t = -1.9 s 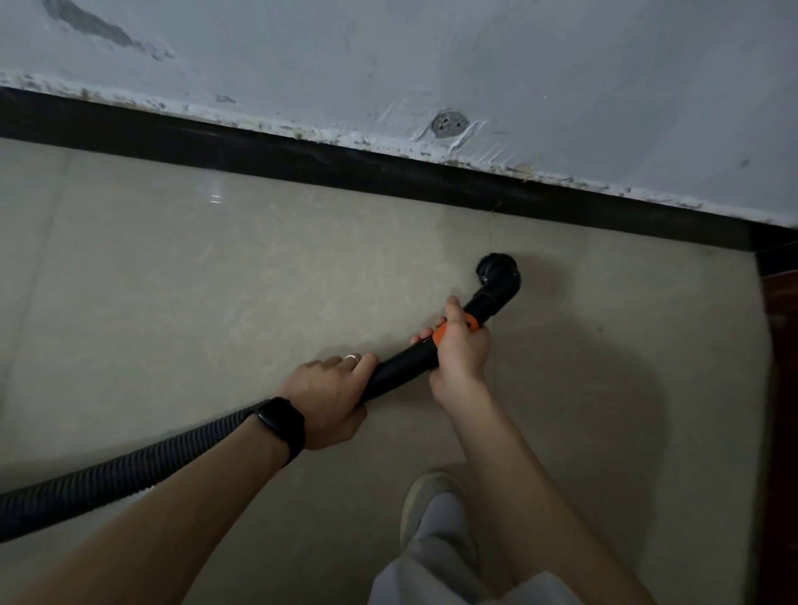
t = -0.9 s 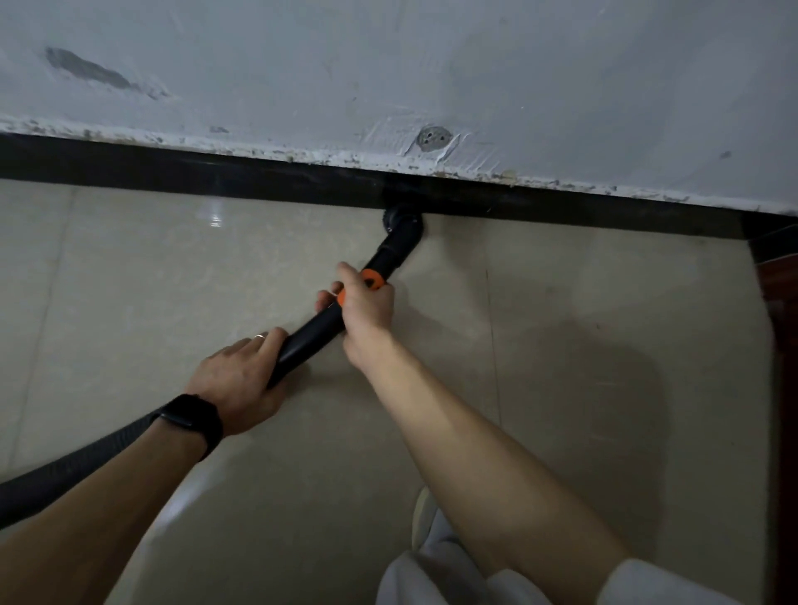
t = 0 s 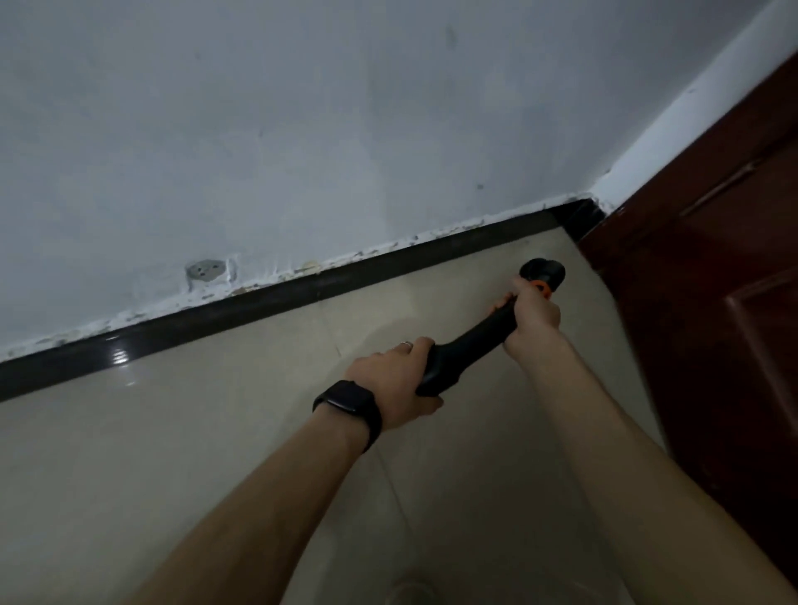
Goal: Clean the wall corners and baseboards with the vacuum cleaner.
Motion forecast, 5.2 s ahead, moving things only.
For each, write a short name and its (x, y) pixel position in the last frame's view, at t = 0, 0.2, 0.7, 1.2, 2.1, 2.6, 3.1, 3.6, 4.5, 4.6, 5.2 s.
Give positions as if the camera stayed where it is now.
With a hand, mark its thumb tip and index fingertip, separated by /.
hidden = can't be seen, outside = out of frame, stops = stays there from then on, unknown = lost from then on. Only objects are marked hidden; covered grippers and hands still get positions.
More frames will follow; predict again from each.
black vacuum hose with brush nozzle: (464, 351) (501, 321) (494, 311) (395, 379) (224, 463) (408, 350) (502, 314) (523, 340) (291, 474) (267, 498) outside
left hand: (443, 394)/(432, 346) (480, 357)/(469, 319) (480, 342)/(466, 314) (374, 425)/(359, 387) (188, 527)/(173, 480) (388, 387)/(374, 350) (507, 343)/(481, 320) (520, 373)/(498, 351) (264, 536)/(247, 490) (241, 563)/(222, 516) outside
right hand: (504, 285)/(508, 294) (532, 260)/(534, 268) (517, 256)/(519, 261) (415, 313)/(422, 319) (261, 375)/(259, 383) (435, 298)/(439, 298) (520, 258)/(521, 258) (550, 287)/(559, 293) (326, 395)/(332, 395) (303, 410)/(311, 410) outside

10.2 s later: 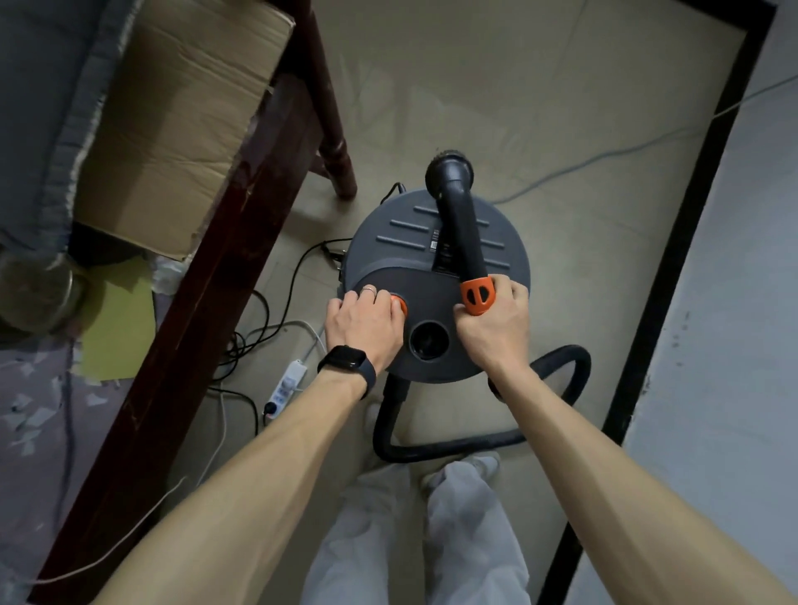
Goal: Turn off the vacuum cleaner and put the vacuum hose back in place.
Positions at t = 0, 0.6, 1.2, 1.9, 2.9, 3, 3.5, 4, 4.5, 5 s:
black vacuum hose with brush nozzle: (561, 358) (649, 422) hidden outside hidden hidden hidden (648, 299) (446, 121) (371, 186)
orange vacuum knob: (391, 307) (422, 332) stops
left hand: (393, 299)/(381, 312) (469, 392)/(457, 347) unknown
right hand: (457, 303)/(481, 281) (624, 259)/(641, 278) unknown

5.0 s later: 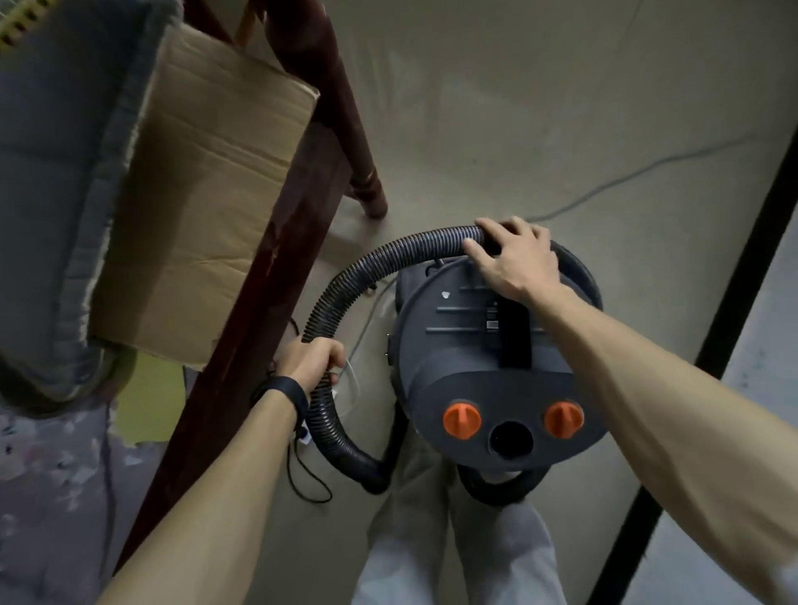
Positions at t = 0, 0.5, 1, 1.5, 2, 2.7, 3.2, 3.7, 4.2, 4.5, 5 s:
black vacuum hose with brush nozzle: (405, 251) (394, 268) (404, 260) (397, 272) (431, 295) (418, 270) (417, 271) (459, 253) (447, 289) (455, 315) (418, 364)
gray canister vacuum cleaner: (496, 362) (496, 362) (496, 362) (496, 362) (496, 362) (496, 362) (496, 362) (496, 362) (508, 399) (527, 412) (534, 406)
left hand: (341, 367)/(338, 359) (358, 381)/(352, 373) (359, 383)/(357, 374) (345, 403)/(343, 391) (378, 403)/(375, 386) (381, 392)/(371, 385) (388, 373)/(370, 362) (459, 252)/(449, 244) (446, 293)/(436, 281) (450, 341)/(432, 318) (408, 388)/(395, 362)
right hand: (466, 238)/(479, 220) (454, 241)/(483, 212) (452, 395)/(469, 366) (420, 583)/(436, 577) (479, 560)/(481, 542) (484, 421)/(483, 409) (474, 261)/(484, 232) (474, 267)/(481, 243) (473, 295)/(468, 275) (481, 320)/(478, 309) (450, 370)/(447, 334)

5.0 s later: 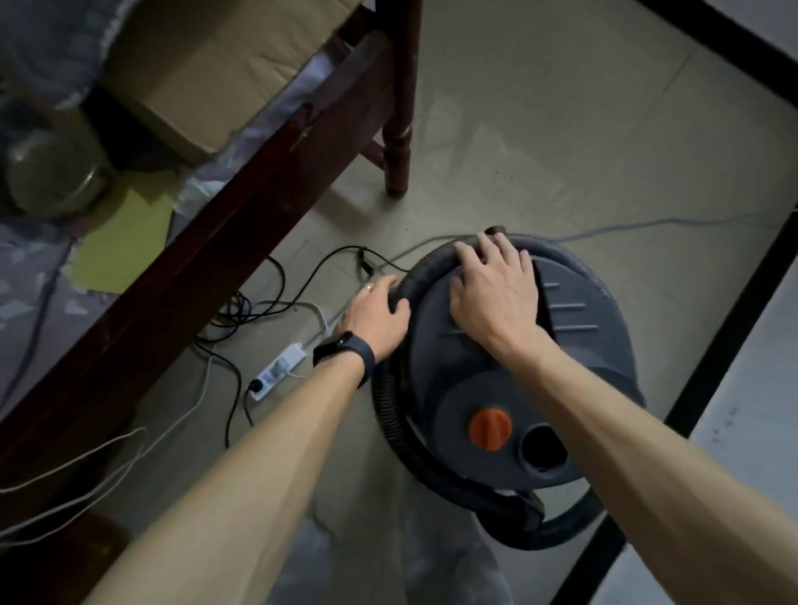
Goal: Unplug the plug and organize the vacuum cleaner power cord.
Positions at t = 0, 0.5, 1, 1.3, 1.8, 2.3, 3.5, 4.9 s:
black vacuum hose with brush nozzle: (421, 274) (373, 388) stops
black power cord with plug: (239, 309) (239, 309) (239, 309) (227, 310) (271, 400) outside hidden hidden
gray canister vacuum cleaner: (521, 368) (473, 378) stops
left hand: (404, 299)/(395, 277) (219, 469)/(210, 447) (256, 385)/(246, 387) (256, 381)/(249, 375) (242, 355)/(239, 371) unknown
right hand: (455, 280)/(459, 248) (257, 483)/(265, 456) (265, 386)/(269, 361) (269, 387)/(273, 360) (252, 411)/(235, 475) unknown

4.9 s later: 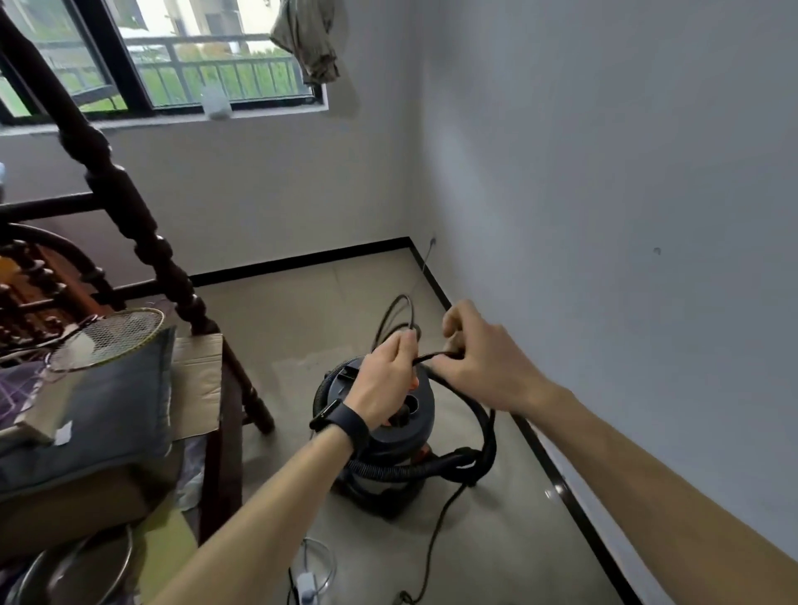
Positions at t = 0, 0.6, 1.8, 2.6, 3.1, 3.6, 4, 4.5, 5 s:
black power cord with plug: (409, 339) (394, 328) (378, 373) (368, 332) (311, 362) (347, 360) (309, 378) (380, 403) (303, 370)
left hand: (416, 331)/(416, 363) (304, 306)/(304, 336) (365, 357)/(367, 384) (326, 281)/(326, 307) (326, 332)/(336, 348) (325, 310)/(312, 344) (313, 327)/(314, 350) (386, 372)/(383, 393) (294, 321)/(279, 340)
right hand: (430, 358)/(437, 344) (506, 381)/(516, 418) (434, 387)/(448, 416) (429, 366)/(455, 406) (410, 421)/(427, 442) (479, 320)/(502, 364) (444, 394)/(450, 420) (400, 388)/(410, 376) (426, 399)/(433, 412)

